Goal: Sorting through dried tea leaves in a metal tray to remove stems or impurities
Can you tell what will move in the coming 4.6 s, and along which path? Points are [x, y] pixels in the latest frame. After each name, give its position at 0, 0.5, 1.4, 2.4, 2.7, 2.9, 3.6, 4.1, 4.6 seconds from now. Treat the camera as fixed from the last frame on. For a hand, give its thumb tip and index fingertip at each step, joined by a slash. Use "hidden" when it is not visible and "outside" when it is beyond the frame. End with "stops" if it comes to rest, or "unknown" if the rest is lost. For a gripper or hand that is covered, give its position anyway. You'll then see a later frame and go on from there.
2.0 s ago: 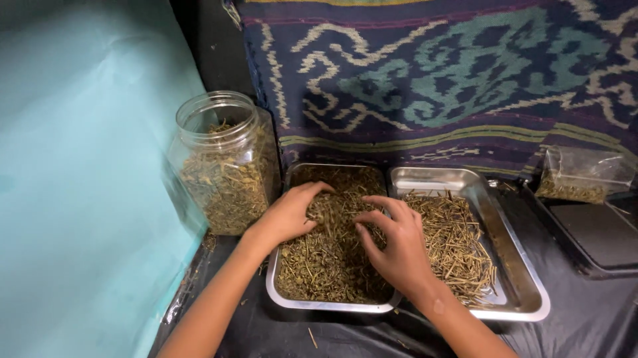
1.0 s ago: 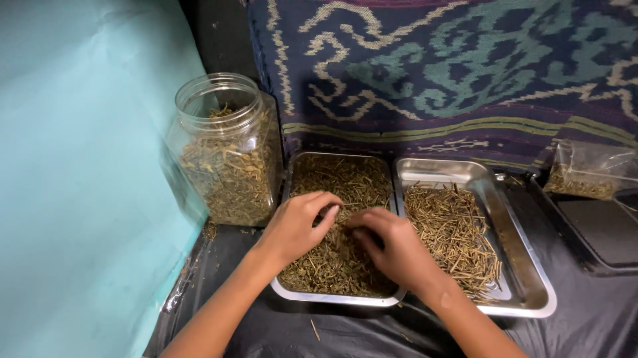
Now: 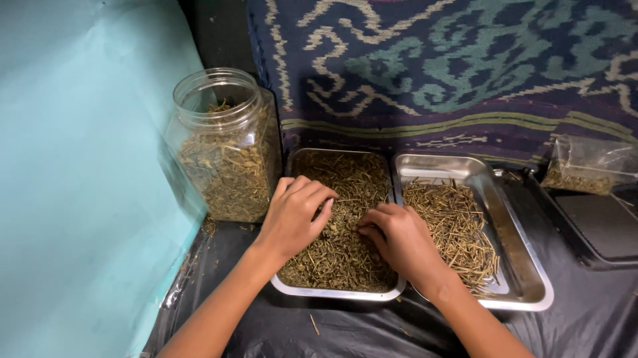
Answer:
left hand: [332, 201]/[334, 199] [353, 221]/[354, 212] [349, 208]/[349, 203] [333, 199]/[335, 198] [337, 203]/[337, 202] [347, 213]/[345, 209] [336, 198]/[336, 195] [325, 191]/[324, 192] [332, 199]/[332, 198]
right hand: [365, 232]/[365, 229] [361, 223]/[356, 217] [364, 213]/[362, 208] [359, 231]/[352, 217] [361, 228]/[362, 222] [362, 224]/[361, 216] [392, 200]/[394, 196] [363, 209]/[367, 193] [379, 204]/[377, 199]

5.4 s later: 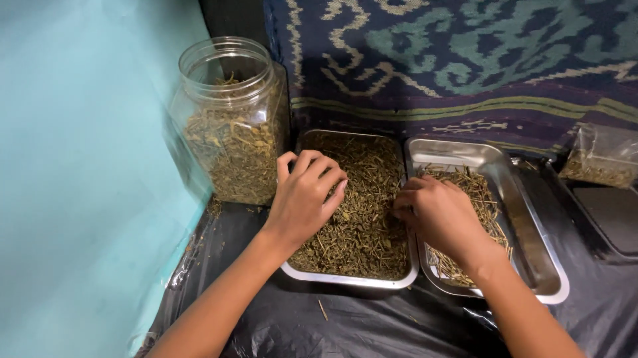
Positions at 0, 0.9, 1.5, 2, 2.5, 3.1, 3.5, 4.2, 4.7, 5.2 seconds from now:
small dried tea stem: hidden hidden [375, 204] [375, 213] [374, 207] [448, 166] hidden hidden hidden hidden
left hand: [343, 181]/[343, 183] [342, 182]/[342, 185] [371, 211]/[368, 203] [372, 213]/[371, 213] [368, 207]/[371, 204] [358, 186]/[365, 180] [352, 182]/[356, 177] [352, 184]/[356, 181] [348, 182]/[352, 181] [344, 180]/[347, 176]
right hand: [397, 216]/[399, 206] [383, 228]/[377, 218] [376, 211]/[376, 204] [375, 220]/[375, 218] [374, 215]/[372, 198] [453, 173]/[454, 173] [453, 180]/[455, 176] [383, 209]/[384, 202] [439, 192]/[438, 183] [395, 200]/[395, 177]

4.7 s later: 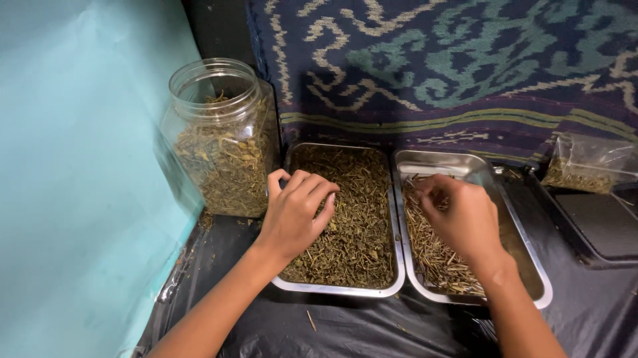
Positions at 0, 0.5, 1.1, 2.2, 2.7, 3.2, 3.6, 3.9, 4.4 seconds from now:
pinch of dried tea leaves: hidden hidden hidden hidden hidden hidden [367, 224] [352, 211] [296, 124]
left hand: [332, 193]/[337, 191] [329, 191]/[332, 187] [317, 187]/[326, 184] [299, 199]/[318, 178] [304, 194]/[321, 181] [356, 230]/[366, 215] [358, 230]/[363, 228] [345, 211]/[355, 210] [284, 126]/[292, 124]
right hand: [422, 201]/[421, 192] [379, 209]/[379, 187] [334, 196]/[348, 167] [310, 277]/[288, 272] [324, 238]/[315, 227] [357, 231]/[350, 211] [356, 242]/[349, 196] [357, 223]/[352, 194] [355, 214]/[351, 204]

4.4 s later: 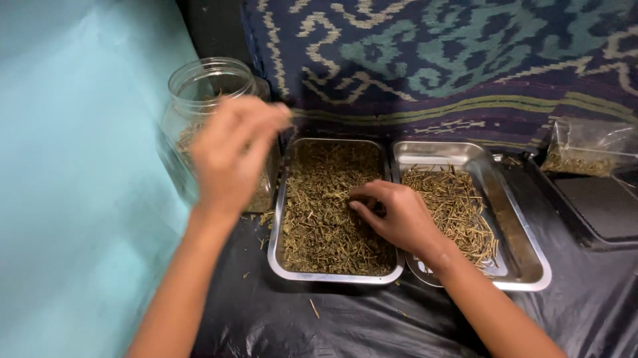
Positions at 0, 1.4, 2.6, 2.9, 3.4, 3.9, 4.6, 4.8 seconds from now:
pinch of dried tea leaves: hidden hidden [336, 192] [308, 137] hidden hidden hidden hidden
left hand: [278, 118]/[286, 115] [328, 226]/[328, 215] [333, 195]/[335, 190] [306, 136]/[310, 138] [249, 94]/[251, 93] [344, 195]/[346, 183] [349, 170]/[354, 163] [295, 95]/[304, 94]
right hand: [353, 203]/[349, 194] [356, 203]/[356, 200] [360, 201]/[359, 197] [362, 199]/[360, 195] [366, 193]/[365, 190] [371, 190]/[370, 185] [369, 192]/[368, 189] [368, 193]/[367, 189]

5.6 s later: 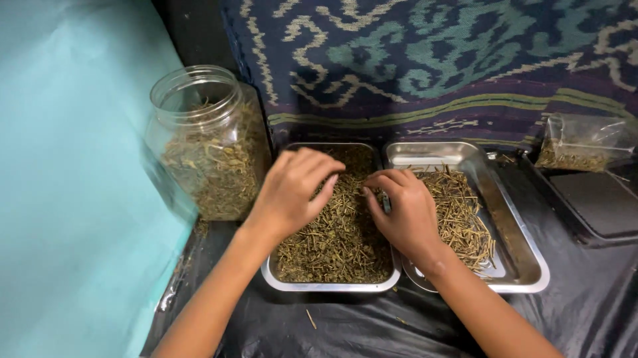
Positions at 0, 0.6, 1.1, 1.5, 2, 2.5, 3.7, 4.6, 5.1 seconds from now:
left hand: [337, 178]/[342, 170] [328, 200]/[329, 190] [338, 196]/[341, 191] [341, 200]/[343, 193] [345, 202]/[347, 192] [342, 207]/[349, 192] [349, 205]/[340, 187] [318, 184]/[313, 187] [331, 192]/[330, 185]
right hand: [365, 191]/[366, 188] [370, 190]/[373, 184] [352, 203]/[349, 191] [353, 204]/[352, 195] [349, 207]/[348, 199] [354, 202]/[353, 201] [350, 207]/[344, 202] [352, 190]/[354, 179] [357, 191]/[354, 188]

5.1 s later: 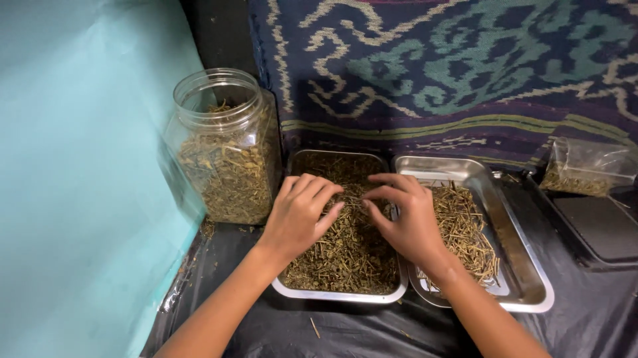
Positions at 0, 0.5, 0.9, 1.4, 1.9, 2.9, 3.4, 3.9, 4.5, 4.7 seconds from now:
thin dried tea stem: [353, 200] [353, 204] [427, 180] hidden hidden hidden hidden hidden hidden hidden
left hand: [341, 203]/[340, 195] [349, 204]/[345, 204] [335, 196]/[334, 194] [338, 195]/[336, 196] [343, 201]/[341, 201] [347, 209]/[350, 212] [348, 210]/[349, 203] [344, 207]/[344, 202] [354, 214]/[357, 212] [354, 215]/[358, 214]
right hand: [367, 202]/[364, 200] [357, 208]/[355, 203] [434, 184]/[437, 183] [361, 223]/[350, 203] [357, 225]/[356, 218] [359, 212]/[354, 208] [361, 213]/[359, 208] [413, 184]/[416, 182] [364, 217]/[362, 217] [363, 220]/[361, 214]

